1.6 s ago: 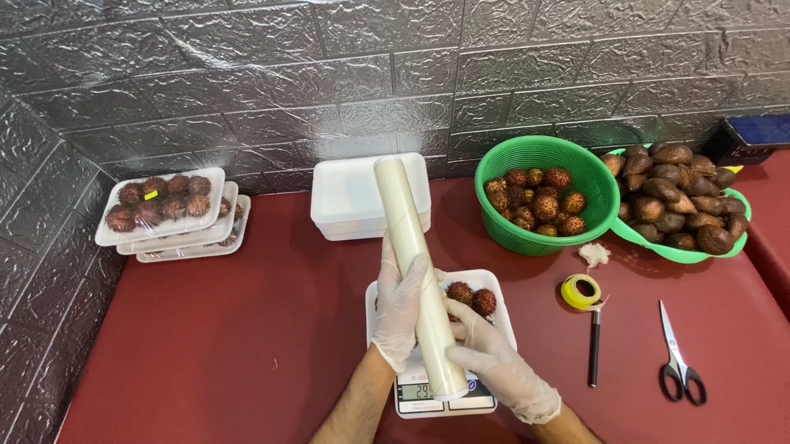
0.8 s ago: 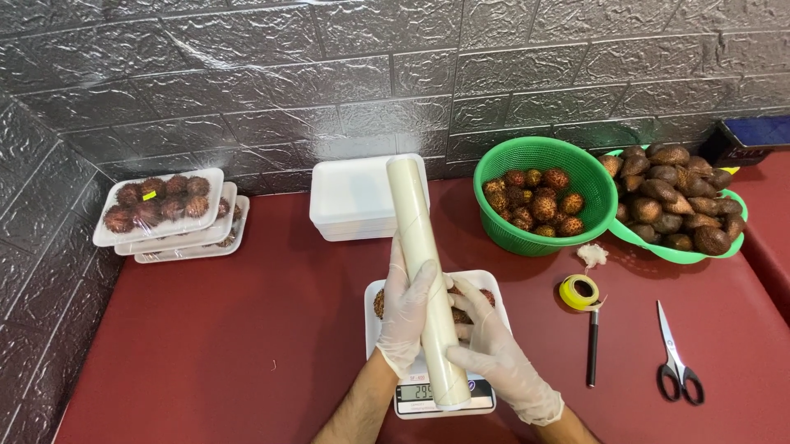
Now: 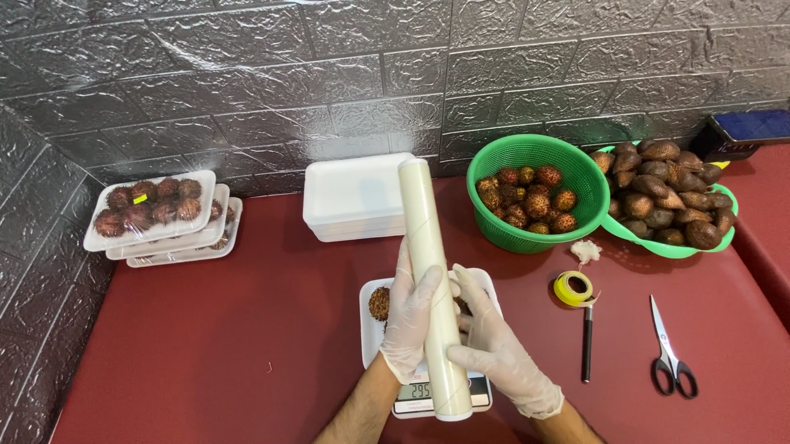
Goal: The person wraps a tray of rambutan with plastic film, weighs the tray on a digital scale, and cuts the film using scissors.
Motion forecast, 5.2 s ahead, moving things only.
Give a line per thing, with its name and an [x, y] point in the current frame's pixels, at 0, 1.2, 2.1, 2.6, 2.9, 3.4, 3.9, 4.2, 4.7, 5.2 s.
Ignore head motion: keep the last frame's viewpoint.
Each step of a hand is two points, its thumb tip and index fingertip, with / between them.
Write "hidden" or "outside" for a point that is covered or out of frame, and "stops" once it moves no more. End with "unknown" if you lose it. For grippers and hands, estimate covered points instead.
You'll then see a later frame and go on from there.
roll of plastic cling film: [433, 289] [417, 293] [429, 300] [431, 303] [434, 305] [438, 309] [439, 313] [446, 316] [445, 317] [451, 320]
left hand: [438, 265]/[422, 230] [406, 261]/[400, 224] [412, 265]/[421, 235] [410, 268]/[412, 234] [412, 271]/[416, 236] [418, 272]/[425, 235] [422, 274]/[428, 237] [431, 278]/[434, 240] [428, 278]/[431, 241] [437, 283]/[444, 244]
right hand: [451, 350]/[451, 267] [433, 302]/[440, 225] [431, 318]/[441, 224] [439, 301]/[446, 221] [423, 299]/[445, 226] [435, 304]/[448, 219] [447, 295]/[453, 216] [429, 287]/[462, 216] [446, 290]/[457, 212] [461, 272]/[477, 208]

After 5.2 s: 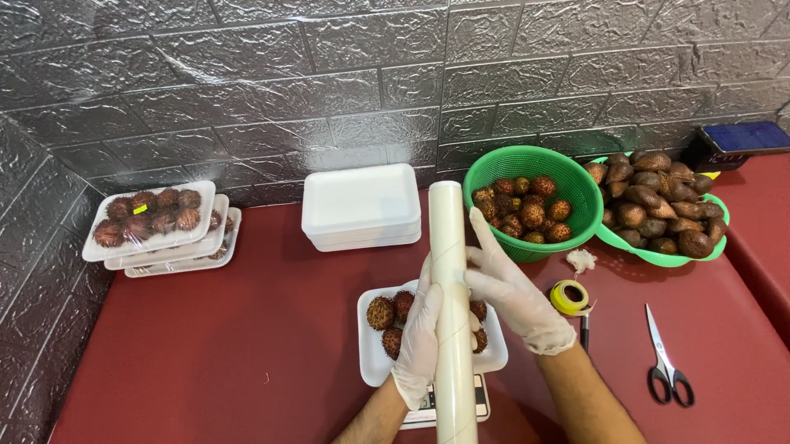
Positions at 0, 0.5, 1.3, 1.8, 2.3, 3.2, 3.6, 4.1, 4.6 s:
roll of plastic cling film: [452, 319] [459, 325] [462, 328] [466, 330] [473, 335] [475, 335] [478, 337] [481, 341] [488, 344]
left hand: [437, 283]/[443, 246] [442, 289]/[454, 252] [446, 293]/[450, 253] [449, 295]/[457, 255] [461, 302]/[466, 257] [459, 305]/[469, 257] [466, 308]/[474, 264] [469, 308]/[473, 268] [479, 315]/[481, 273]
right hand: [461, 272]/[475, 210] [464, 262]/[477, 211] [468, 270]/[483, 204] [474, 245]/[481, 198] [474, 252]/[488, 198] [479, 258]/[501, 196] [499, 240]/[500, 194] [497, 226]/[503, 195] [500, 224]/[498, 196]

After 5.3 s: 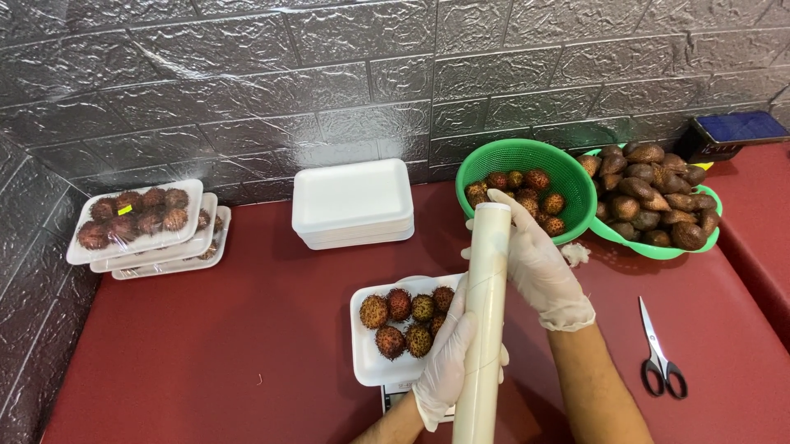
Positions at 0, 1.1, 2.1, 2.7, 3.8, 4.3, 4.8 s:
roll of plastic cling film: [481, 338] [483, 340] [495, 344] [499, 346] [500, 346] [464, 324] [365, 267]
left hand: [472, 311]/[476, 267] [476, 309]/[477, 269] [489, 317]/[485, 277] [493, 327]/[484, 283] [496, 326]/[488, 281] [458, 298]/[443, 254] [354, 254]/[320, 227]
right hand: [522, 231]/[488, 192] [513, 205]/[489, 197] [518, 216]/[496, 215] [514, 215]/[504, 221] [525, 209]/[498, 214] [506, 220]/[488, 206] [443, 295]/[432, 285]

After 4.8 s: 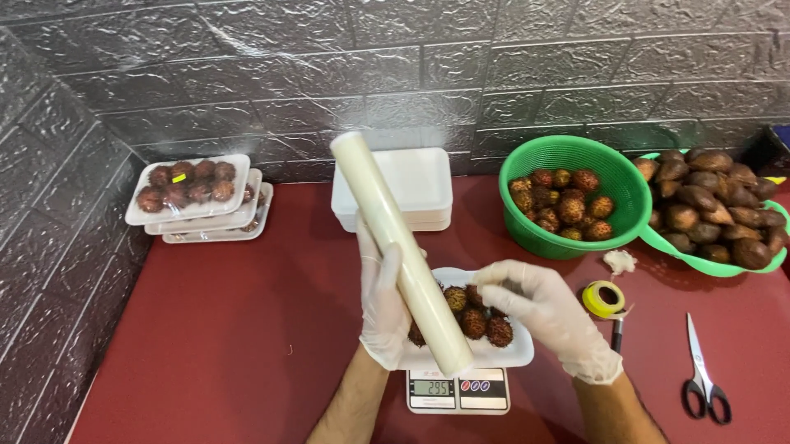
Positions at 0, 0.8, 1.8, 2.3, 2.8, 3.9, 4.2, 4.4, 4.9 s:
roll of plastic cling film: [402, 254] [350, 245] [341, 251] [350, 252] [350, 254] [353, 254] [347, 252] [336, 255] [334, 252]
left hand: [394, 240]/[362, 210] [346, 244]/[293, 230] [335, 246]/[284, 238] [340, 249]/[292, 236] [342, 249]/[292, 235] [347, 248]/[299, 233] [338, 250]/[289, 241] [332, 253]/[279, 244] [341, 259]/[283, 248]
right hand: [479, 290]/[468, 278] [448, 317]/[445, 314] [461, 300]/[450, 300] [477, 279]/[459, 295] [467, 291]/[457, 296] [471, 276]/[457, 297] [444, 316]/[436, 295] [445, 318]/[438, 300] [450, 308]/[448, 311]

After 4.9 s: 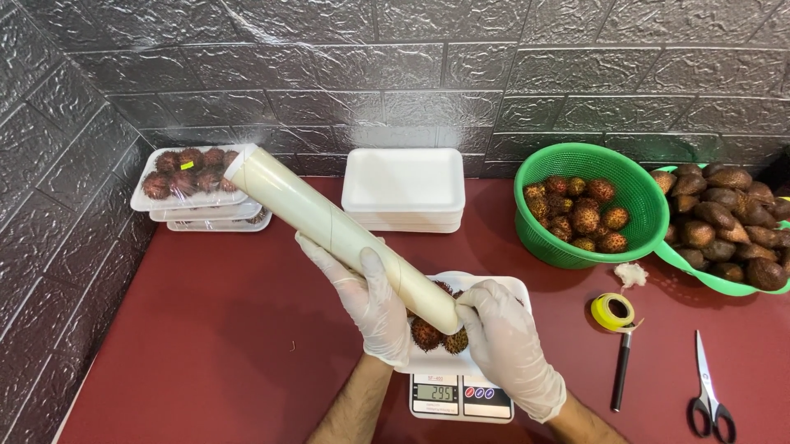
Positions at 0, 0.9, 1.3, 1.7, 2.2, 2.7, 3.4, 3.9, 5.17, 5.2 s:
roll of plastic cling film: [351, 244] [344, 246] [346, 246] [342, 248] [339, 250] [345, 248] [373, 251] [373, 253] stops
left hand: [361, 251]/[301, 238] [360, 256]/[294, 247] [364, 257]/[298, 247] [352, 255]/[291, 248] [350, 258]/[288, 250] [361, 257]/[294, 247] [395, 249]/[365, 219] [393, 252]/[359, 213] [393, 249]/[359, 222] [393, 248]/[358, 222]
right hand: [464, 307]/[461, 310] [458, 309]/[458, 309] [469, 308]/[467, 315] [470, 302]/[467, 308] [446, 322]/[454, 308] [466, 305]/[464, 314] [492, 303]/[493, 304] [501, 307]/[487, 314] [503, 311]/[491, 321] [502, 312]/[490, 321]

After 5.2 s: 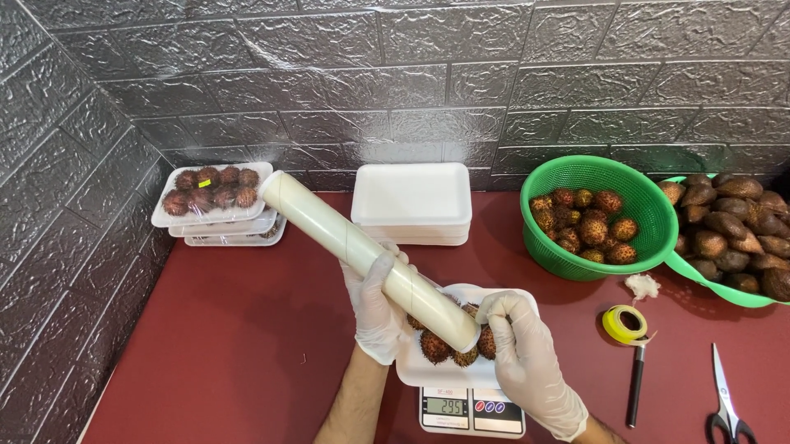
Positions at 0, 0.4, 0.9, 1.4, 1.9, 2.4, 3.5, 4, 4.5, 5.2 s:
roll of plastic cling film: [373, 263] [381, 269] [382, 268] [388, 271] [387, 270] [382, 269] [436, 272] [433, 271] [431, 274] [434, 280]
left hand: [391, 253]/[359, 229] [394, 256]/[368, 225] [391, 255]/[364, 221] [397, 262]/[371, 217] [397, 260]/[379, 218] [393, 260]/[373, 223] [472, 287]/[452, 246] [469, 283]/[448, 245] [450, 262]/[444, 249] [440, 277]/[455, 250]
right hand: [496, 314]/[485, 323] [498, 313]/[485, 328] [503, 310]/[493, 328] [511, 311]/[500, 327] [506, 311]/[498, 325] [495, 313]/[489, 323] [458, 286]/[457, 283] [465, 276]/[457, 280] [477, 273]/[468, 282] [471, 282]/[464, 293]

